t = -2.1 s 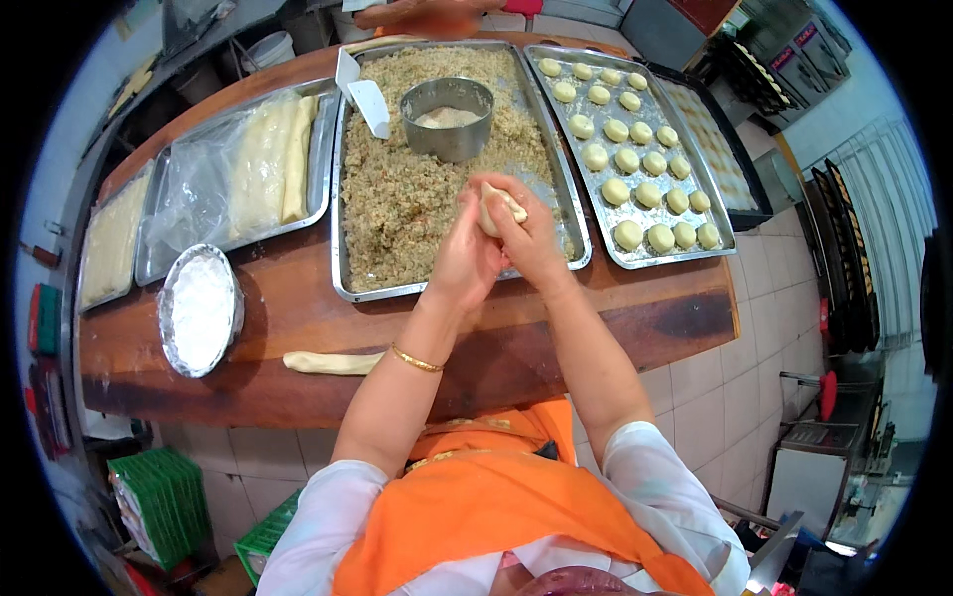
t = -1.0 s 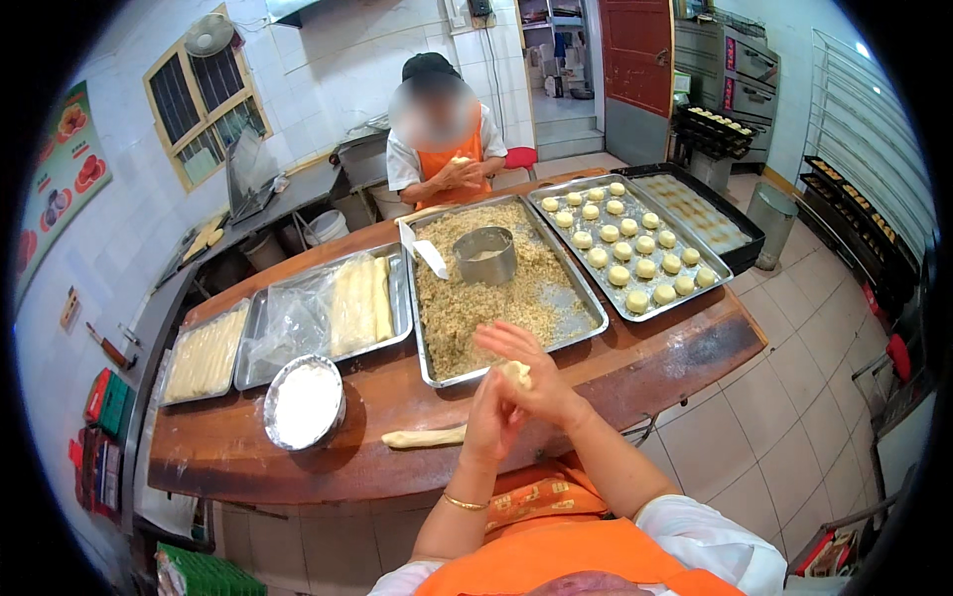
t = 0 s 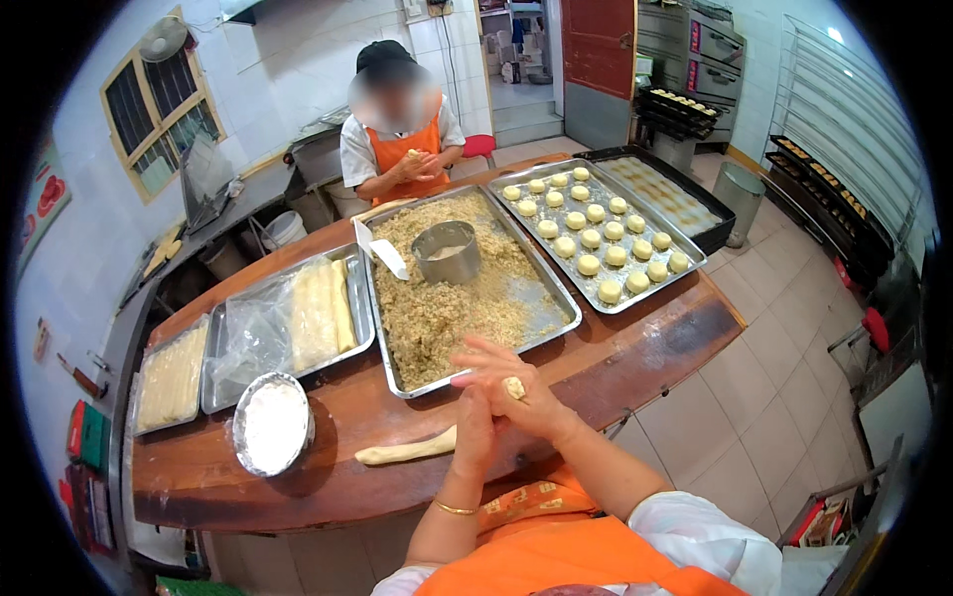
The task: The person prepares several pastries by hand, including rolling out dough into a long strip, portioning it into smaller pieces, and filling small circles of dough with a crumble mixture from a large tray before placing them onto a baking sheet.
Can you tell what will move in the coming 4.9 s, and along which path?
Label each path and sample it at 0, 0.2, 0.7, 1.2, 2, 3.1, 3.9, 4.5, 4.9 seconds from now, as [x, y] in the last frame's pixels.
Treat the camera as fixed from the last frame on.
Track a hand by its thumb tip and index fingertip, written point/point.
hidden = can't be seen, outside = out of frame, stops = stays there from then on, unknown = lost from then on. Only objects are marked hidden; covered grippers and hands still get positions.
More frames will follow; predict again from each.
round filled dough ball: [509, 390] [504, 383] [506, 388] [521, 400] [501, 399] [503, 408] [483, 391] [483, 389] [490, 406]
small dough scrap: hidden hidden hidden hidden hidden hidden [511, 373] [510, 380] [508, 400]
left hand: [475, 381]/[501, 369] [472, 379]/[501, 367] [481, 389]/[504, 370] [489, 401]/[521, 397] [499, 401]/[504, 372] [498, 402]/[505, 382] [457, 376]/[484, 371] [458, 377]/[491, 371] [471, 375]/[501, 385]
right hand: [487, 385]/[460, 380] [498, 371]/[464, 370] [501, 385]/[463, 375] [511, 389]/[471, 395] [510, 374]/[466, 380] [510, 380]/[462, 389] [496, 382]/[506, 372] [503, 387]/[502, 378] [506, 406]/[502, 396]

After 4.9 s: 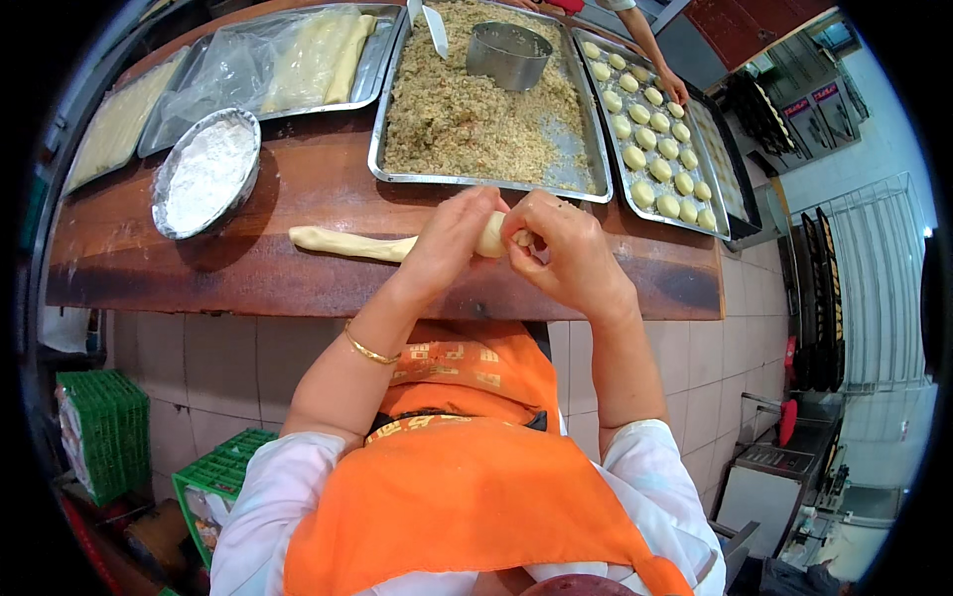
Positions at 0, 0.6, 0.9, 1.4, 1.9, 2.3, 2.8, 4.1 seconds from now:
round filled dough ball: [493, 234] [529, 257] [511, 256] [510, 257] [510, 259] [511, 244] [533, 256] [639, 257]
small dough scrap: [523, 238] [577, 255] [552, 258] stops
left hand: [490, 186]/[512, 216] [536, 276]/[549, 253] [517, 260]/[532, 232] [551, 239]/[561, 209] [539, 219]/[548, 208] [505, 252]/[509, 222] [521, 241]/[530, 230] [377, 268]/[389, 242]
right hand: [514, 244]/[520, 230] [567, 260]/[567, 245] [566, 265]/[567, 240] [596, 283]/[600, 262] [602, 297]/[599, 281] [581, 299]/[581, 284] [525, 275]/[535, 222] [386, 266]/[384, 239]

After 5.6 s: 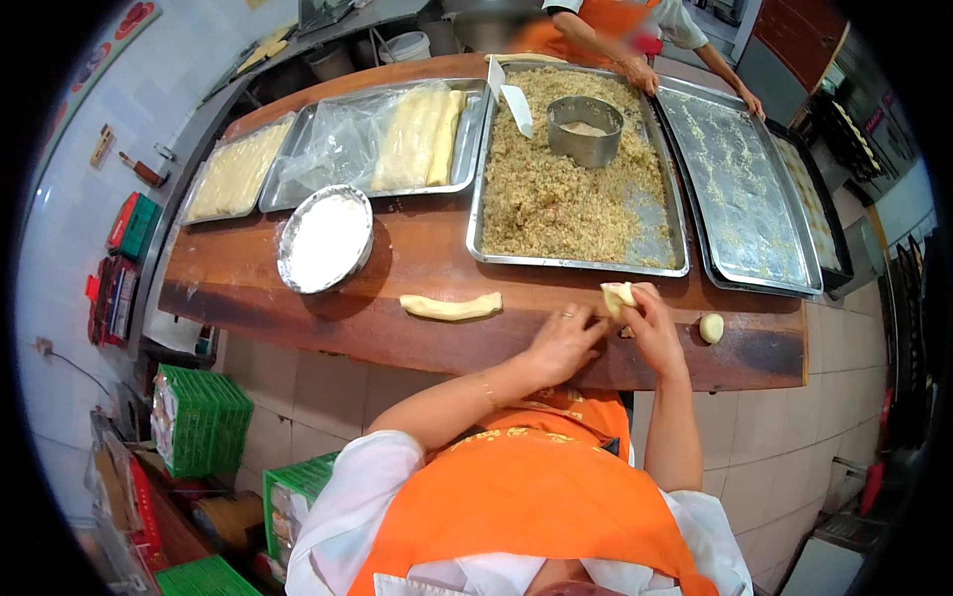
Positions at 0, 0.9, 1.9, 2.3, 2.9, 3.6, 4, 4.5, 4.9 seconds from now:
dough piece for a pastry wrapper: [616, 299] [537, 336] [542, 345] [546, 344] hidden hidden hidden hidden hidden
small dough scrap: [625, 332] [511, 328] hidden hidden hidden hidden hidden hidden hidden
left hand: [585, 346]/[602, 319] [510, 332]/[506, 323] [594, 327]/[613, 295] [599, 338]/[627, 305] [593, 349]/[609, 311] [596, 345]/[606, 310] [597, 344]/[607, 309] [594, 343]/[605, 310] [589, 342]/[604, 309]
right hand: [627, 308]/[621, 289] [552, 327]/[563, 323] [619, 314]/[616, 307] [624, 330]/[620, 323] [609, 255]/[621, 234] [595, 224]/[600, 212] [636, 178]/[614, 184] [633, 181]/[620, 196] [628, 180]/[614, 200]

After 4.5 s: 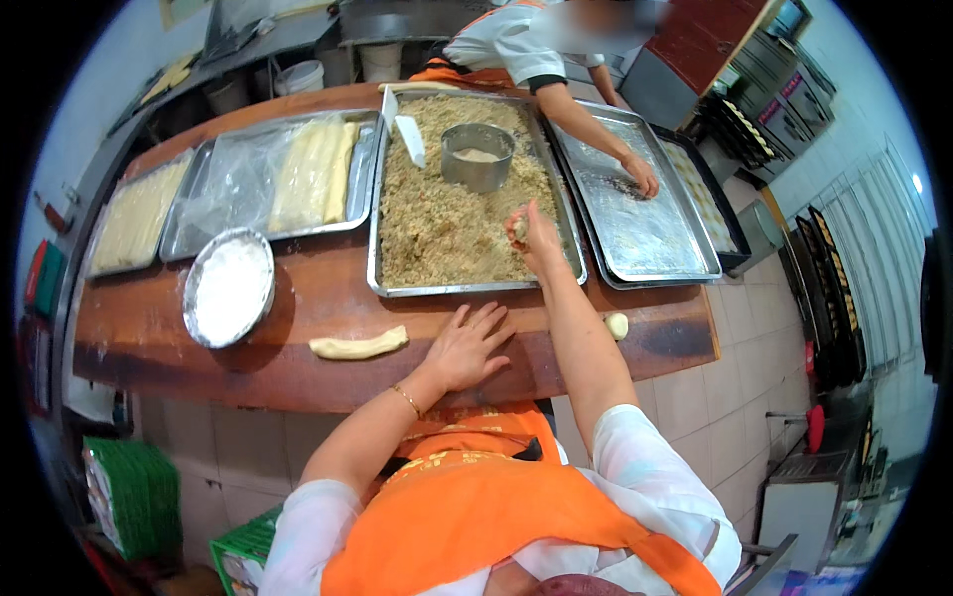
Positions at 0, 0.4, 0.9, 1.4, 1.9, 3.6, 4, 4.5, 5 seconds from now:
dough piece for a pastry wrapper: hidden hidden [471, 361] [467, 323] [489, 240] [492, 238] [501, 240] [492, 248] [492, 247]
handful of crumble filling: [520, 228] [514, 227] [527, 230] [528, 220] [495, 235] hidden [502, 241] [495, 246] hidden
left hand: [506, 360]/[511, 327] [500, 360]/[510, 326] [467, 369]/[476, 340] [462, 300]/[467, 305] [480, 213]/[491, 212] [478, 209]/[488, 221] [481, 207]/[493, 217] [472, 221]/[490, 228] [465, 217]/[491, 221]
right hand: [526, 201]/[514, 216] [521, 200]/[509, 221] [546, 207]/[529, 218] [518, 220]/[525, 199] [505, 241]/[507, 216] [494, 238]/[497, 218] [520, 215]/[505, 212] [490, 244]/[490, 218] [493, 244]/[486, 215]

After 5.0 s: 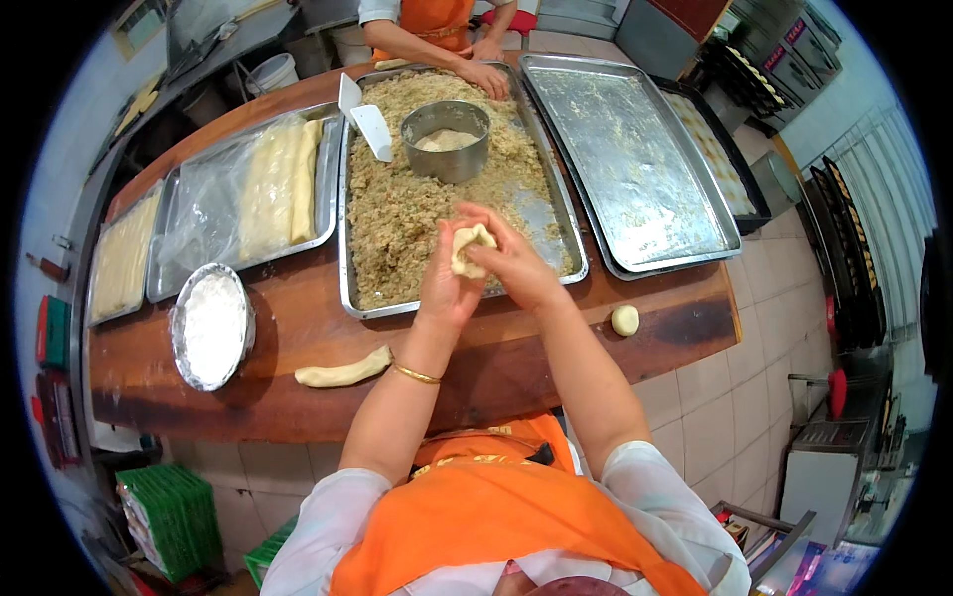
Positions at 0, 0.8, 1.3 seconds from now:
dough piece for a pastry wrapper: [472, 250] [477, 263] [478, 281]
left hand: [438, 220]/[469, 218] [448, 248]/[484, 233] [448, 259]/[488, 256]
right hand: [472, 248]/[461, 213] [455, 279]/[452, 240] [457, 275]/[443, 259]

